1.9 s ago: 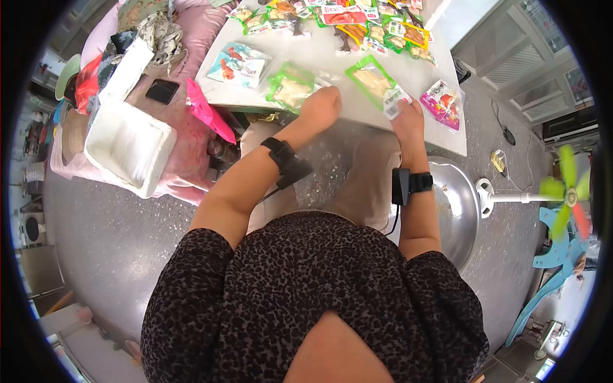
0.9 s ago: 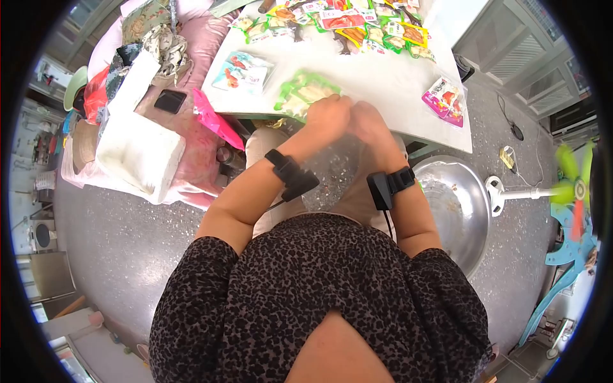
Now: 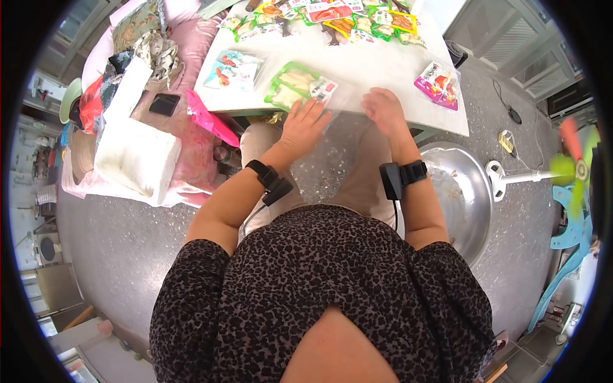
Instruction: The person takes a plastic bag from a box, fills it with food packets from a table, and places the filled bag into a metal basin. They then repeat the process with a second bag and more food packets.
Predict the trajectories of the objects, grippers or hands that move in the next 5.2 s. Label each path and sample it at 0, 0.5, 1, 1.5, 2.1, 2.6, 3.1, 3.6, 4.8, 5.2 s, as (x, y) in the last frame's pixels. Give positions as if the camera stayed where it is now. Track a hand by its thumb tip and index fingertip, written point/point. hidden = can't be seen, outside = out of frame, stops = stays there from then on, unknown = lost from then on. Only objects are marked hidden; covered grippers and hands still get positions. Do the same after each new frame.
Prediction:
clear plastic bag with green packets: (302, 88) (322, 96) (405, 145) (440, 191) (413, 205) (400, 198) (400, 198) (400, 198) hidden hidden
long light-green food packet: (306, 84) (323, 101) (386, 140) (432, 188) hidden hidden hidden hidden hidden hidden
left hand: (318, 129)/(328, 114) (307, 65)/(319, 67) (358, 95)/(371, 97) (316, 143)/(317, 143) (310, 146)/(311, 146) (127, 290)/outside (164, 325)/(109, 296) (202, 158)/(202, 139) (147, 172)/(145, 172) (135, 161)/(137, 161)
right hand: (372, 94)/(371, 91) (370, 77)/(370, 46) (420, 127)/(424, 125) (447, 197)/(448, 198) (424, 223)/(424, 221) (421, 179)/(422, 178) (421, 178)/(422, 177) (405, 136)/(406, 132) (373, 140)/(373, 134) (373, 139)/(372, 134)

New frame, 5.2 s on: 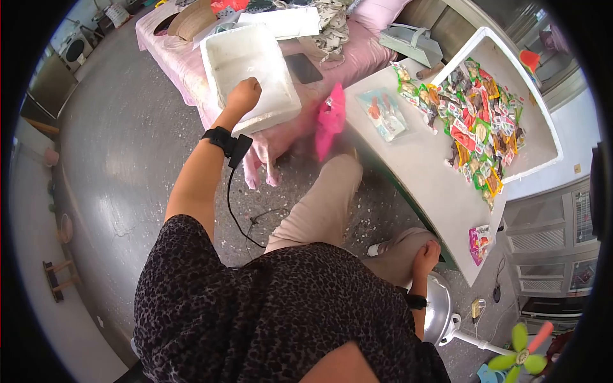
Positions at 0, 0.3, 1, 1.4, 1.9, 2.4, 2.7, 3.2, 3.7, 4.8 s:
clear plastic zip bag: hidden (330, 95) (393, 188) (397, 193) (402, 197) (418, 206) (436, 186) (424, 167) (417, 157) (427, 149)
left hand: (257, 85)/(255, 86) (335, 119)/(334, 123) (457, 369)/(462, 375) outside outside outside/(460, 380) (450, 220)/(453, 208) (425, 202)/(429, 188) (418, 178)/(415, 175) (430, 175)/(430, 172)
right hand: (426, 247)/(428, 244) (429, 227)/(433, 224) (417, 213)/(414, 214) (422, 220)/(419, 221) (427, 223)/(424, 224) (445, 219)/(441, 217) (453, 201)/(448, 200) (436, 184)/(432, 180) (427, 178)/(421, 174) (431, 174)/(429, 174)

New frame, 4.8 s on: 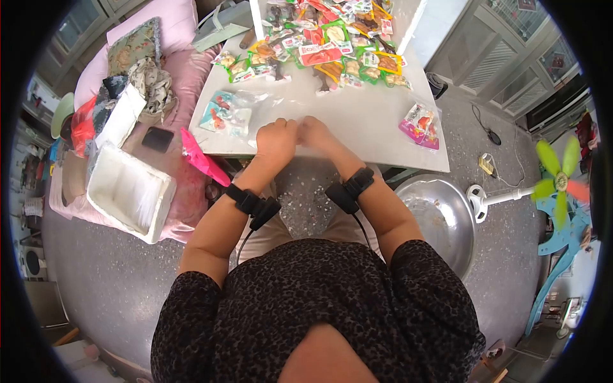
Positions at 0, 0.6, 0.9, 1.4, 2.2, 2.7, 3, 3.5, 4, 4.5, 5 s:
clear plastic zip bag: (268, 115) (280, 112) (280, 114) (289, 123) (288, 123) (308, 124) (313, 128) (303, 123) stops
small green food packet: (351, 72) (351, 72) (350, 72) (352, 116) (345, 130) (341, 131) (320, 133) (303, 122) stops
small green food packet: (370, 73) (370, 73) (370, 73) (370, 73) (370, 73) (370, 73) (370, 73) (370, 73) (368, 71) (360, 90) (374, 107)
left hand: (290, 133)/(288, 131) (301, 135)/(298, 136) (301, 135)/(298, 136) (302, 138)/(301, 138) (311, 135)/(308, 137) (326, 142)/(322, 140) (334, 150)/(333, 144) (329, 142)/(326, 139) (325, 143)/(323, 141) (323, 144)/(322, 142) (320, 143)/(318, 142)
right hand: (296, 128)/(297, 129) (349, 83)/(351, 78) (353, 89)/(353, 87) (364, 138)/(364, 129) (364, 132)/(358, 128) (358, 133)/(352, 129) (338, 138)/(332, 134) (330, 130)/(325, 132) (363, 77)/(373, 69) (357, 102)/(359, 92) (384, 105)/(384, 103)

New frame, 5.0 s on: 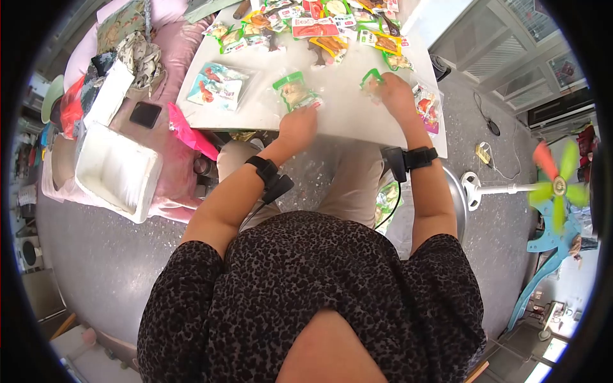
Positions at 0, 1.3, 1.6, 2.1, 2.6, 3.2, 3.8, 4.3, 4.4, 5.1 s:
clear plastic zip bag: (295, 94) (298, 96) (300, 96) (304, 103) (300, 99) (299, 100) (306, 100) (295, 101) (294, 103) (288, 98)
small green food packet: (374, 84) (367, 106) (365, 127) (306, 111) (296, 107) (296, 108) (305, 104) (289, 105) (290, 108) (284, 100)
left hand: (313, 118)/(311, 118) (330, 108)/(326, 107) (335, 108)/(331, 108) (340, 121)/(336, 116) (333, 121)/(329, 118) (333, 120)/(336, 111) (337, 134)/(331, 132) (330, 118)/(328, 114) (327, 117)/(327, 113) (317, 124)/(315, 122)
right hand: (385, 83)/(385, 81) (387, 107)/(387, 109) (388, 121)/(390, 121) (337, 116)/(334, 110) (329, 112)/(324, 108) (323, 117)/(317, 112) (326, 107)/(320, 100) (321, 115)/(314, 111) (328, 121)/(323, 118) (399, 68)/(397, 57)

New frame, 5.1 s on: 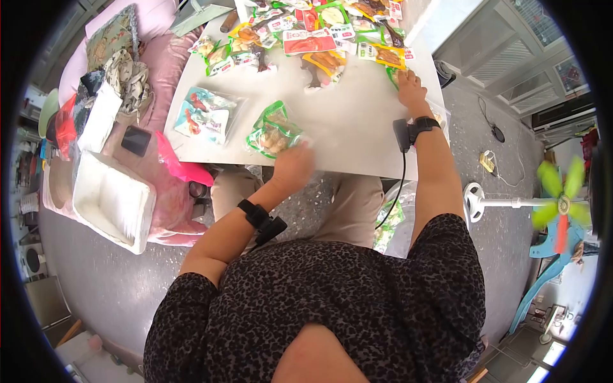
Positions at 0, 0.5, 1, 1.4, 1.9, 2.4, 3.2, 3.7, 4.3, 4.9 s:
clear plastic zip bag: (278, 133) (275, 134) (272, 143) (275, 152) (272, 153) (272, 157) (281, 151) (283, 151) (305, 163) (297, 190)
small green food packet: (272, 140) (271, 141) (269, 147) (268, 151) (266, 153) (266, 153) hidden hidden hidden hidden
small green food packet: (397, 77) (386, 75) (370, 106) (348, 193) (324, 176) (312, 184) (287, 148) hidden hidden hidden
left hand: (311, 161)/(308, 160) (311, 162)/(308, 159) (312, 164)/(309, 165) (312, 159)/(309, 158) (308, 170)/(306, 165) (308, 177)/(307, 171) (316, 176)/(316, 166) (307, 190)/(314, 177) (284, 148)/(287, 139) (261, 132)/(267, 132)
right hand: (403, 86)/(401, 73) (396, 83)/(392, 75) (375, 95)/(376, 89) (346, 179)/(335, 164) (324, 161)/(314, 149) (325, 187)/(317, 169) (318, 144)/(310, 134) (350, 163)/(350, 158) (339, 155)/(353, 122) (331, 154)/(335, 149)

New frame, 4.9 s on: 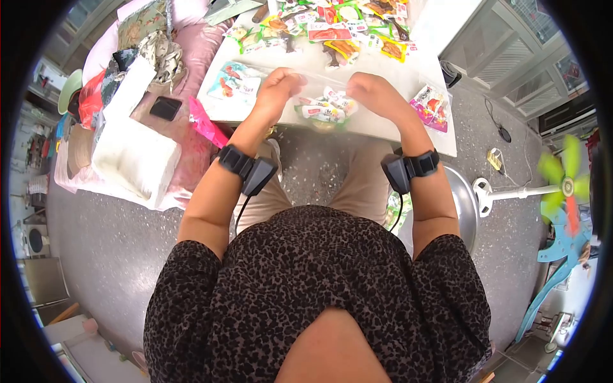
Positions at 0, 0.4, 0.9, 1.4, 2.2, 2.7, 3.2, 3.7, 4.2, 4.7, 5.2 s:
clear plastic zip bag: (326, 103) (333, 106) (379, 138) (433, 189) (433, 198) (419, 185) (410, 190) stops
left hand: (295, 76)/(300, 78) (309, 81)/(312, 81) (373, 92)/(371, 89) (373, 133)/(372, 129) (297, 168)/(295, 166) (297, 170)/(297, 167) (217, 146)/(216, 142) (147, 165)/(144, 163) (149, 166)/(146, 165) (147, 167)/(146, 168) (125, 150)/(129, 150)
right hand: (351, 92)/(354, 92) (361, 98)/(363, 96) (400, 127)/(405, 126) (445, 193)/(447, 196) (444, 208)/(444, 208) (402, 194)/(403, 193) (369, 153)/(373, 147) (359, 157)/(360, 150) (362, 156)/(362, 151) stops

